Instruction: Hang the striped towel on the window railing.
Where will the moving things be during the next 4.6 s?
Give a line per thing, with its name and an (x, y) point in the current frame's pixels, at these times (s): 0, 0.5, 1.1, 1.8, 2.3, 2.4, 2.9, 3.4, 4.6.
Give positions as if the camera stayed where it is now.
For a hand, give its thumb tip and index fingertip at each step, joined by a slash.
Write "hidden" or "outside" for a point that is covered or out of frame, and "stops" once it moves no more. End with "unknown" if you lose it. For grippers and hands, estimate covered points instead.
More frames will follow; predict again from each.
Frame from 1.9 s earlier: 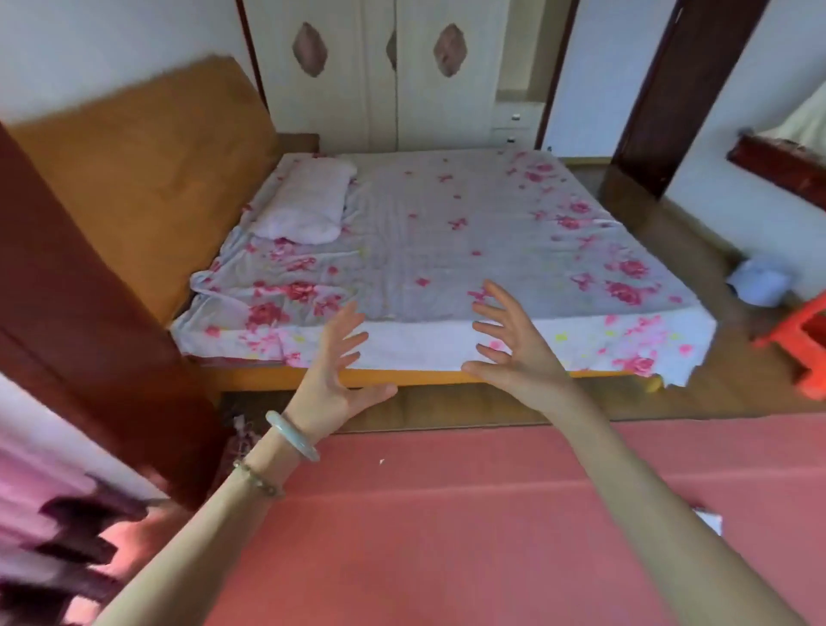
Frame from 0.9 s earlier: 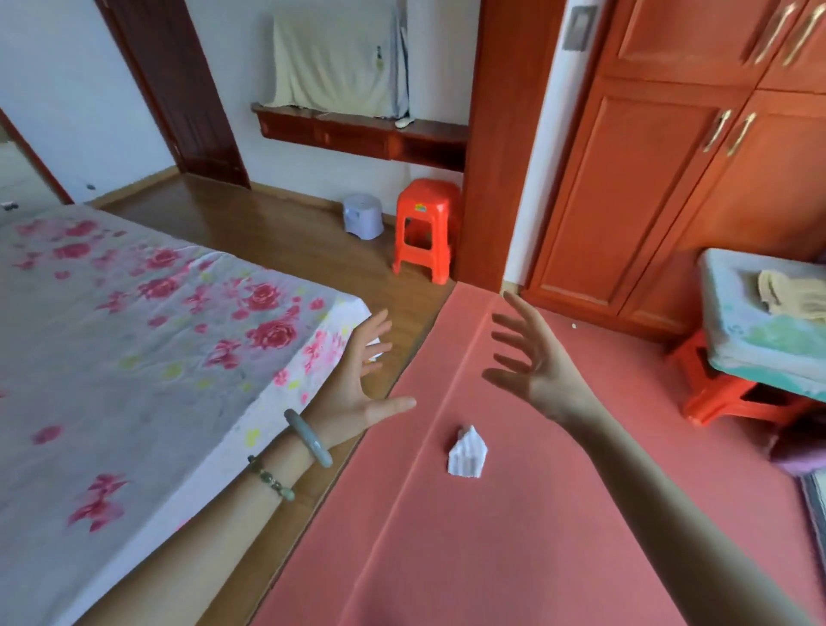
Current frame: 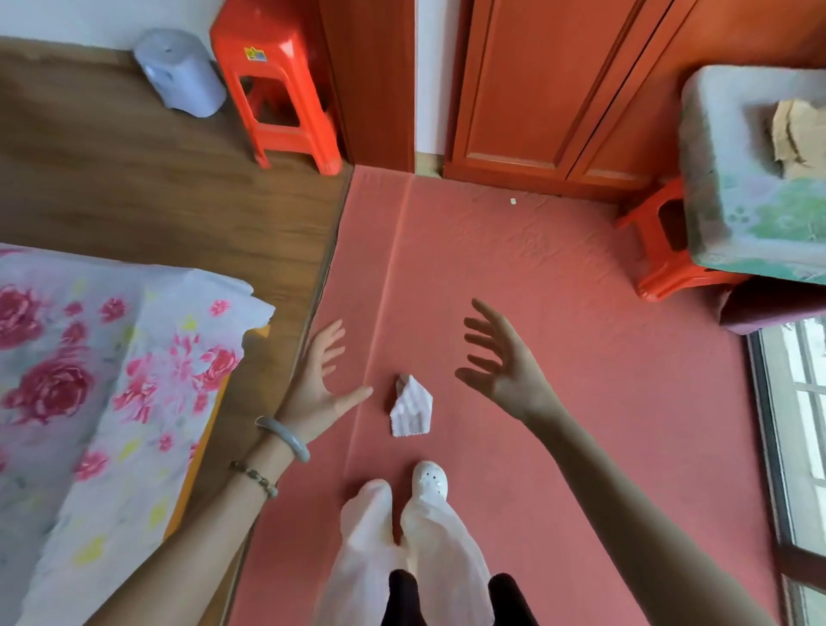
pink and white striped towel: (412, 408) (412, 408) (414, 407) (419, 381) (476, 325) (515, 330) outside outside outside
left hand: (376, 390)/(346, 321) (396, 406)/(393, 382) (397, 446)/(398, 428) (388, 358)/(389, 365) (386, 270)/(411, 262) (418, 260)/(442, 264) outside outside outside
right hand: (456, 373)/(472, 300) (432, 407)/(433, 385) (422, 435)/(422, 419) (451, 373)/(442, 370) (573, 349)/(566, 345) (637, 357)/(624, 348) outside outside outside

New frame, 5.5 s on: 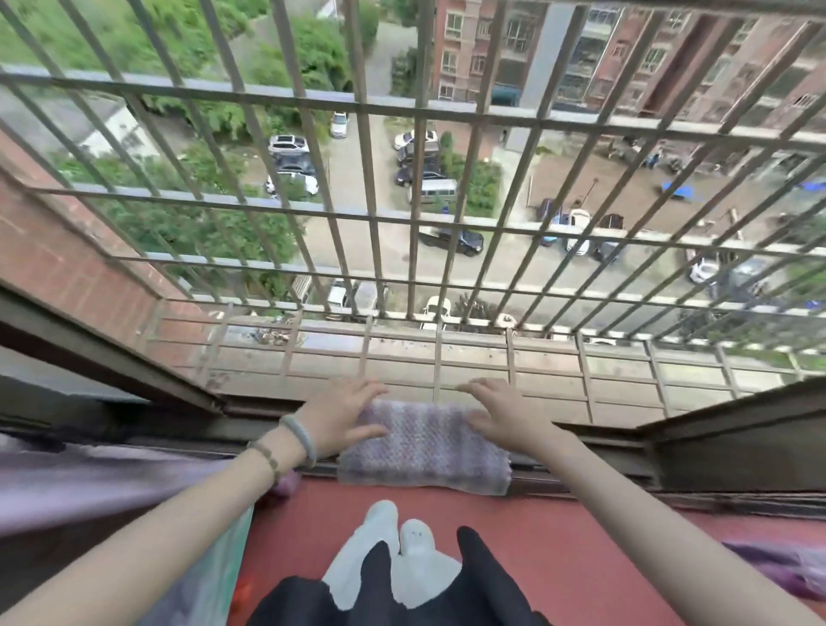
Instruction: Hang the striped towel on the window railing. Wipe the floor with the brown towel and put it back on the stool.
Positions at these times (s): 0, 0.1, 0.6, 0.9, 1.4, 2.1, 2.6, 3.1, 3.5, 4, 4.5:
pink and white striped towel: (425, 444) (422, 444) (412, 427) stops
left hand: (392, 429)/(382, 394) (393, 438)/(384, 413) (351, 447)/(342, 406) (196, 575)/(165, 536) outside outside outside outside outside outside unknown
right hand: (463, 415)/(459, 386) (460, 430)/(455, 402) (404, 433)/(390, 381) (272, 512)/(230, 458) outside outside outside/(15, 614) outside outside outside outside

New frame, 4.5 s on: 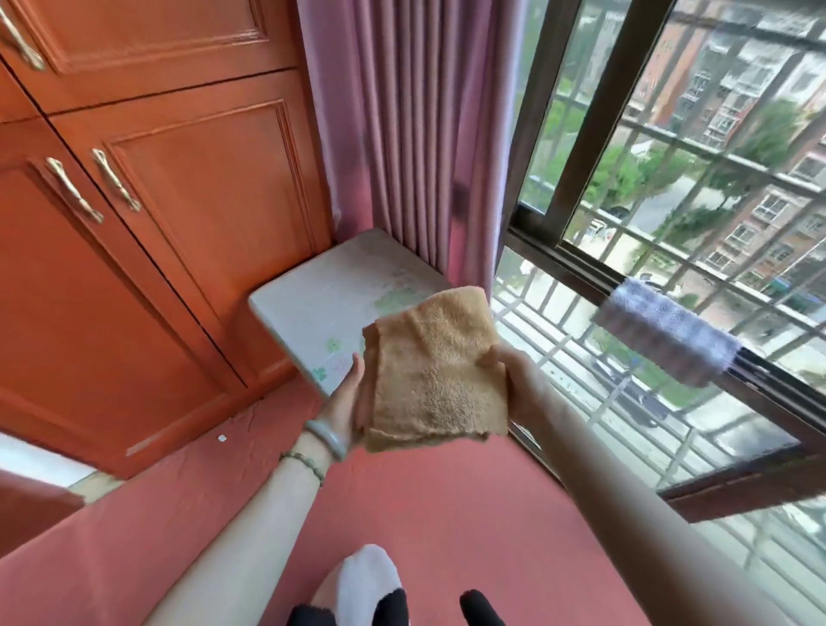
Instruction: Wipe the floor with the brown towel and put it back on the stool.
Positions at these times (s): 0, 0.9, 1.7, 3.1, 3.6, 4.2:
brown towel: (435, 370) outside hidden hidden hidden outside
left hand: (373, 349)/(405, 366) outside unknown
right hand: (476, 364)/(455, 350) outside unknown

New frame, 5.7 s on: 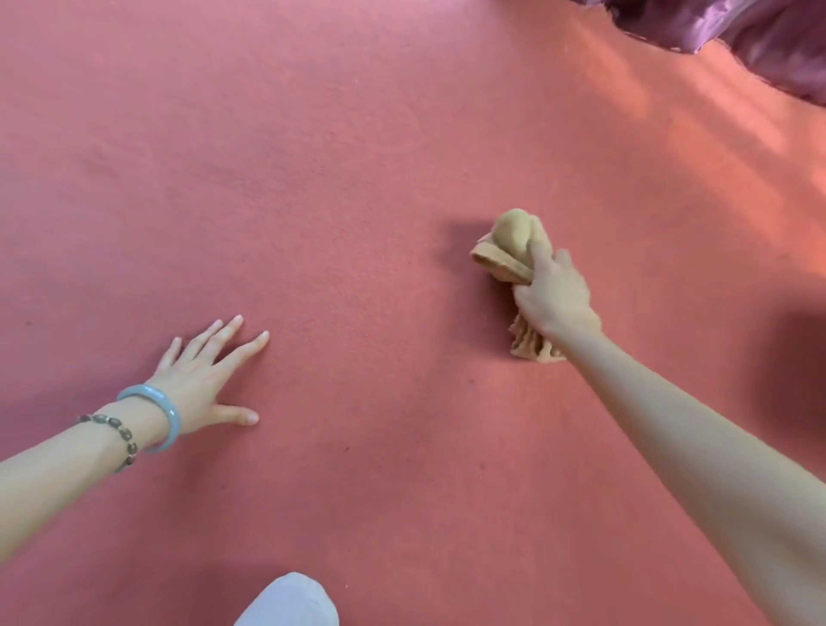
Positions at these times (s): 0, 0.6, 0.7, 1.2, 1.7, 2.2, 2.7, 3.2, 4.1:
brown towel: (523, 281) (498, 273) (541, 244) (250, 300) (542, 222) (318, 356) (610, 347) (411, 410) (387, 272)
left hand: (263, 414)/(263, 325) (272, 424)/(259, 328) (273, 426)/(258, 328) (274, 424)/(262, 335) (272, 424)/(258, 329) (272, 427)/(264, 333) (270, 425)/(262, 331) (288, 406)/(267, 314) (86, 325)/(77, 174)
right hand: (530, 284)/(532, 251) (498, 271)/(499, 246) (546, 239)/(554, 219) (260, 291)/(246, 270) (553, 210)/(566, 194) (333, 348)/(319, 313) (633, 358)/(624, 320) (413, 406)/(408, 355) (359, 255)/(386, 221)

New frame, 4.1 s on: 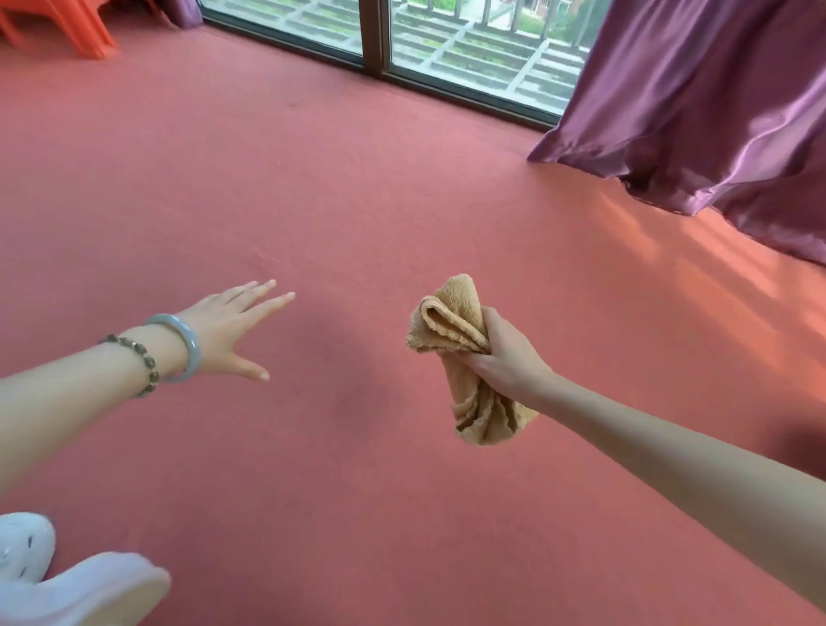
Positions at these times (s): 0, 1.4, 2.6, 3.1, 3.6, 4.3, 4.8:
brown towel: (466, 360) (397, 398) (331, 331) (375, 303) (223, 270) (339, 313) (179, 387)
left hand: (275, 373)/(293, 286) (159, 351)/(209, 301) (215, 336)/(227, 300) (209, 334)/(227, 300) (208, 335)/(226, 299) (215, 334)/(227, 300) (155, 316)/(160, 288)
right hand: (450, 348)/(467, 327) (399, 398)/(419, 369) (333, 332)/(346, 312) (379, 296)/(392, 289) (231, 264)/(240, 247) (344, 313)/(354, 292) (193, 387)/(199, 358)

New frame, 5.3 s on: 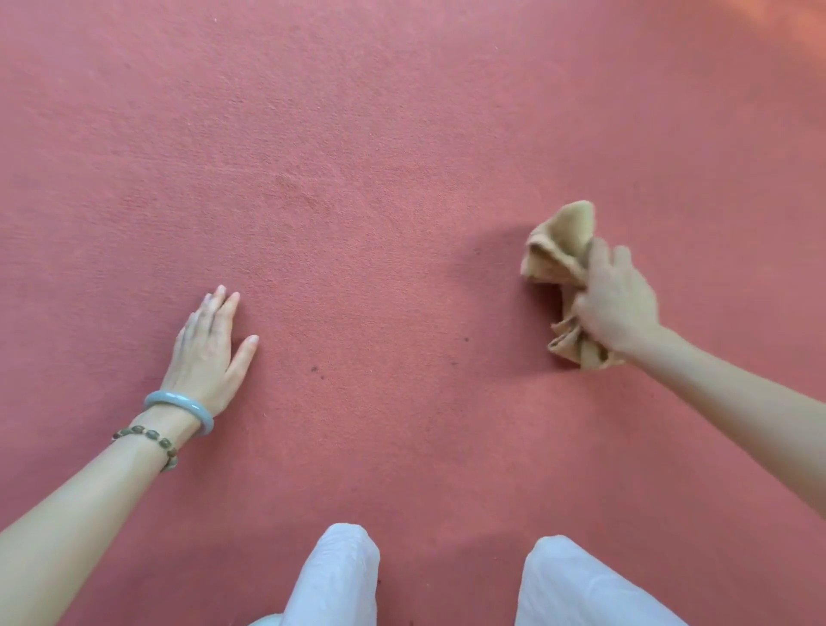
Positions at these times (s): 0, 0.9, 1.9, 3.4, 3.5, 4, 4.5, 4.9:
brown towel: (572, 284) (606, 295) (329, 275) (152, 245) (207, 210) outside (236, 135) outside
left hand: (251, 336)/(233, 292) (251, 339)/(227, 295) (62, 383)/(26, 341) (93, 435)/(0, 375) (95, 437)/(3, 375) (99, 436)/(21, 377) stops
right hand: (591, 287)/(592, 252) (626, 288)/(638, 269) (335, 267)/(337, 238) (154, 229)/(161, 210) (207, 197)/(215, 176) outside (238, 123)/(250, 102) outside

